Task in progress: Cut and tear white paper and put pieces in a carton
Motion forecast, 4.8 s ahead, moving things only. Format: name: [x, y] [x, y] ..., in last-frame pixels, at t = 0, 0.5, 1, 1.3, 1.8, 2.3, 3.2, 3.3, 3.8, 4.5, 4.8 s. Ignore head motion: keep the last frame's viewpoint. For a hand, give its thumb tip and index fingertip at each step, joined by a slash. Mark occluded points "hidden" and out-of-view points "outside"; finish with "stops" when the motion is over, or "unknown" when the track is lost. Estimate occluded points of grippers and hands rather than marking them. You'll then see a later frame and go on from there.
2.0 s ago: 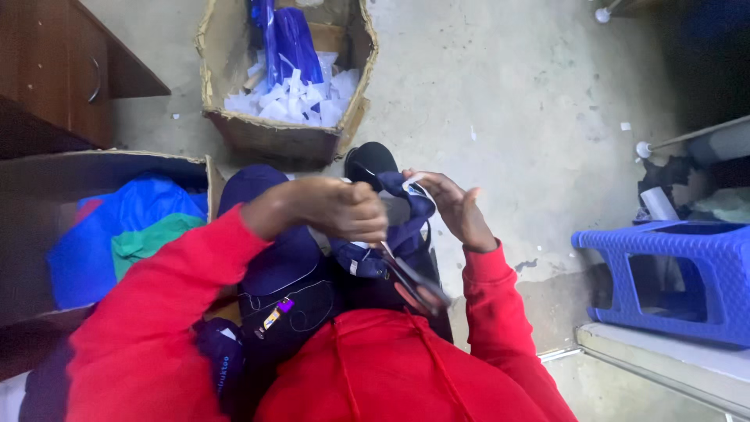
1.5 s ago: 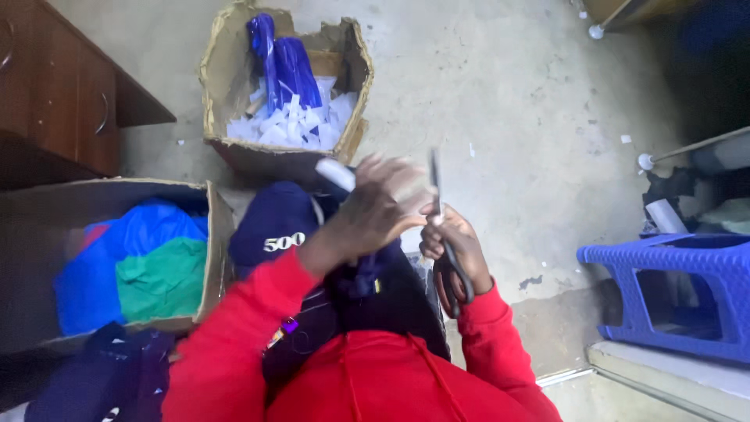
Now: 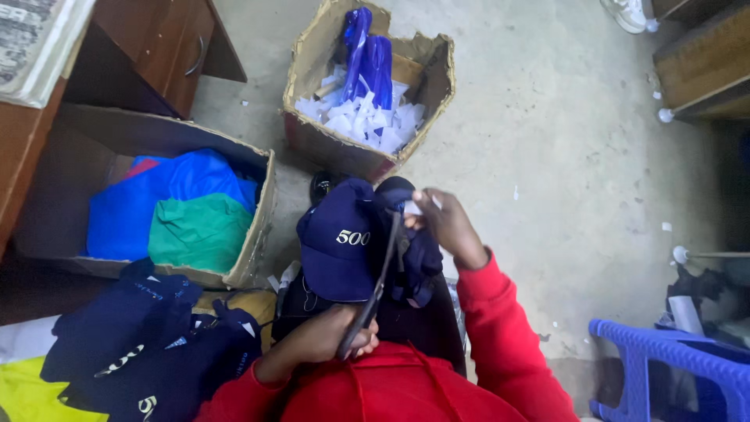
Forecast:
dark-handled scissors: [377, 291] [387, 281] [379, 240] [361, 222] [386, 250] [412, 300] [419, 301] [420, 297] [425, 285] [344, 211] [278, 211]
navy cap with 500 logo: [410, 244] [406, 242] [407, 238] [417, 243] [416, 247] [427, 242] [427, 241] [426, 239] [424, 239] [417, 238] [417, 238]
small white paper strip: [414, 207] [422, 222] [414, 242] [468, 233] hidden hidden hidden hidden hidden [481, 178] [410, 90]
left hand: [368, 340]/[362, 347] [384, 325]/[369, 334] [390, 278]/[393, 291] [382, 270]/[383, 268] [398, 292]/[399, 286] [387, 347]/[374, 356] [403, 350]/[391, 358] [404, 349]/[399, 354] [417, 335]/[420, 335] [372, 262]/[364, 248] [305, 248]/[291, 237]
right hand: [415, 194]/[412, 209] [436, 213]/[419, 216] [418, 227]/[404, 230] [457, 213]/[452, 203] [433, 224]/[432, 230] [463, 219]/[461, 233] [465, 214]/[461, 224] [465, 212]/[463, 222] [453, 211]/[451, 220] [457, 171]/[458, 174] [410, 86]/[398, 95]

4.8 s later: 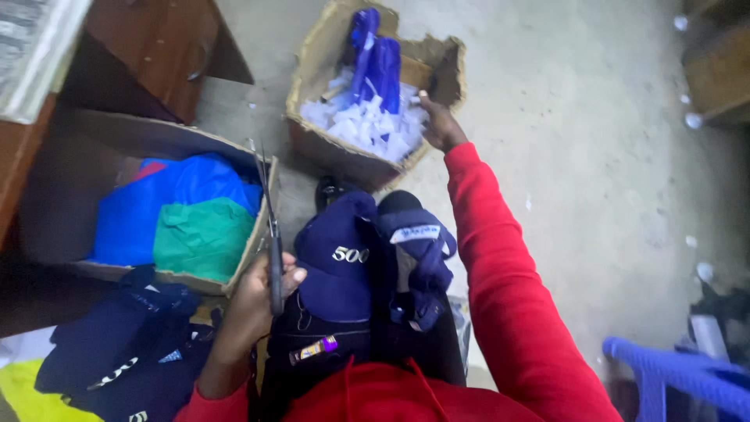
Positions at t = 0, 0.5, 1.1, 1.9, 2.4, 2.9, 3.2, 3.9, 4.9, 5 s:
dark-handled scissors: [273, 234] outside hidden hidden hidden hidden hidden outside stops
navy cap with 500 logo: [417, 260] [417, 253] [435, 259] [432, 301] [445, 318] [454, 325] [438, 279] [439, 288] stops
navy cap with 500 logo: [337, 256] [337, 256] [337, 256] [337, 256] [337, 256] [337, 256] [337, 256] [365, 254] [337, 294] [334, 293]
white backing paper sheet: hidden hidden hidden hidden hidden hidden hidden hidden [312, 296] [321, 284]
left hand: [300, 273]/[287, 260] outside [194, 235]/[195, 203] [435, 314]/[420, 322] [442, 305]/[451, 291] [456, 272]/[455, 287] [421, 230]/[416, 208] [340, 291]/[329, 269] [292, 247]/[299, 255] [292, 228]/[314, 241]
right hand: [417, 98]/[405, 106] [457, 208]/[419, 208] [471, 250]/[471, 219] [504, 312]/[476, 288] [525, 310]/[513, 246] [493, 308]/[503, 285] [476, 272]/[482, 263] [444, 265]/[434, 237] [389, 236]/[376, 197] [394, 231]/[371, 212]

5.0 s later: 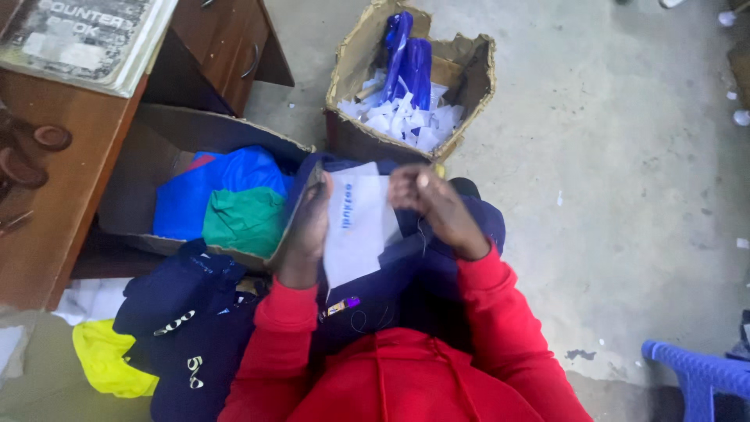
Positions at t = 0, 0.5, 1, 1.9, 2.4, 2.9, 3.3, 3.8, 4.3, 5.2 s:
navy cap with 500 logo: [366, 234] [375, 230] [377, 228] [371, 228] [378, 225] [346, 214] [357, 190] [385, 193] [391, 207] [399, 216]
white backing paper sheet: [354, 225] [386, 220] [379, 225] [373, 227] [375, 229] [295, 185] [326, 199] [375, 181] [394, 198] [380, 222]
torn white paper piece: hidden hidden hidden hidden hidden [381, 287] [436, 87] hidden hidden hidden
left hand: [331, 173]/[349, 188] [358, 209]/[353, 205] [369, 210]/[362, 220] [365, 208]/[361, 201] [361, 218]/[356, 206] [316, 188]/[304, 191] [349, 181]/[346, 172] [399, 155]/[394, 155] [388, 205]/[392, 202] [389, 221]/[382, 215]
right hand: [421, 178]/[400, 166] [379, 202]/[381, 199] [371, 208]/[378, 214] [369, 212]/[375, 208] [373, 220]/[383, 216] [370, 279]/[370, 268] [441, 88]/[445, 89] [381, 183]/[386, 154] [393, 197]/[397, 195] [409, 211]/[417, 214]

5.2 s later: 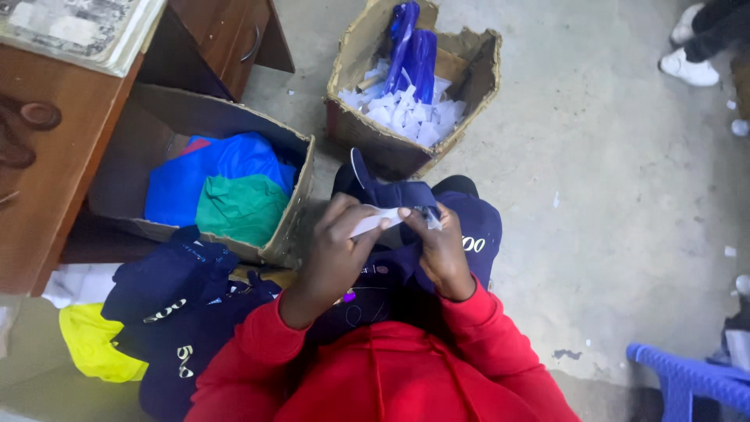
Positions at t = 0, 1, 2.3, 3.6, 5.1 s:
navy cap with 500 logo: [396, 217] [385, 234] [402, 231] [388, 258] [391, 230]
white backing paper sheet: [377, 222] [405, 244] [376, 236] [351, 218] [345, 220]
left hand: [386, 222]/[379, 215] [396, 240]/[409, 243] [407, 236]/[397, 237] [382, 226]/[377, 206] [375, 203]/[383, 204]
right hand: [407, 212]/[415, 215] [400, 216]/[407, 217] [403, 224]/[410, 228] [407, 210]/[407, 237] [393, 216]/[398, 201]

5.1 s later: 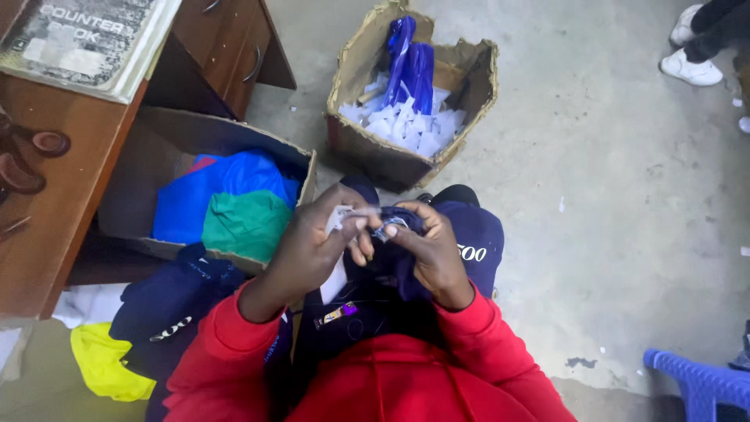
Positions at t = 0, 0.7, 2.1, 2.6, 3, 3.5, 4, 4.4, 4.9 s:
navy cap with 500 logo: [389, 240] [393, 262] [455, 257] [452, 253] [467, 252] [471, 247] stops
navy cap with blue lettering: hidden hidden hidden [248, 350] [255, 354] [219, 372] [219, 372] [219, 372] [242, 366]
lighter with purple top: [336, 314] [336, 314] [336, 314] [336, 314] [336, 314] [335, 315] [185, 276] [2, 228] [20, 237]
white backing paper sheet: [339, 234] [344, 179] hidden hidden hidden hidden hidden hidden hidden
left hand: [368, 216]/[376, 217] [331, 124]/[325, 127] [450, 208]/[458, 199] [206, 304]/[170, 279] [258, 351]/[259, 307] [339, 326]/[336, 292] [189, 234]/[190, 225] [33, 232]/[0, 222] [258, 347]/[252, 329]
right hand: [389, 227]/[395, 211] [419, 235]/[417, 225] [472, 249]/[497, 228] [477, 258]/[486, 259] [498, 257]/[515, 247] [356, 339]/[340, 305] [357, 243]/[350, 233] [404, 151]/[363, 100] [348, 323]/[334, 300]

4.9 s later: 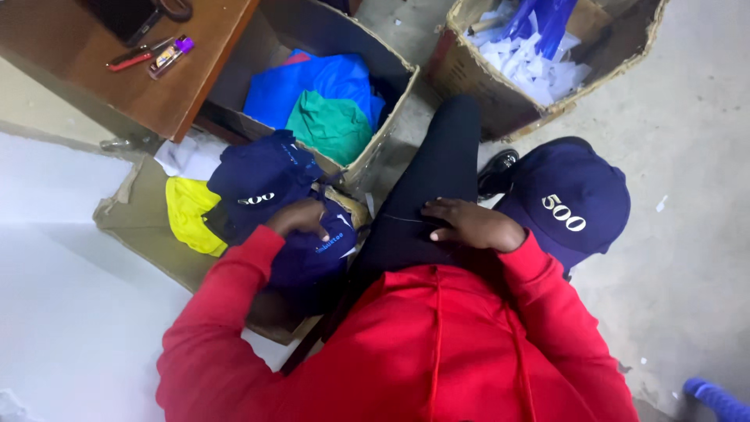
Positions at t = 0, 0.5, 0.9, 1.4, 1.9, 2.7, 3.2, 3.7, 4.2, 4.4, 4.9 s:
navy cap with blue lettering: [314, 249] [369, 218] [461, 173] [541, 199] [632, 252] [590, 241] [562, 222] [548, 217] [567, 213] [553, 202] [534, 197]
stack of navy caps: [299, 281] [332, 254] [444, 223] [568, 229] stops
white backing paper sheet: hidden hidden hidden hidden [565, 242] [549, 218] [524, 215] [543, 210] [548, 201] [545, 181] [527, 191]
left hand: [327, 239]/[325, 223] [386, 207]/[360, 195] [496, 118]/[475, 107] [499, 180]/[504, 140] [546, 249]/[544, 207] [533, 188]/[548, 152] [534, 193]/[525, 191] [560, 354]/[564, 351] [537, 191]/[518, 138] [538, 178]/[528, 159] [512, 184]/[504, 168]
right hand: [430, 238]/[420, 214] [433, 260]/[430, 186] [458, 210]/[455, 216] [531, 224]/[511, 210] [576, 263]/[546, 230] [546, 196]/[552, 197] [523, 194]/[538, 186] [534, 170]/[544, 171] [558, 159]/[566, 167] [545, 169]/[550, 170] [526, 190]/[525, 194]

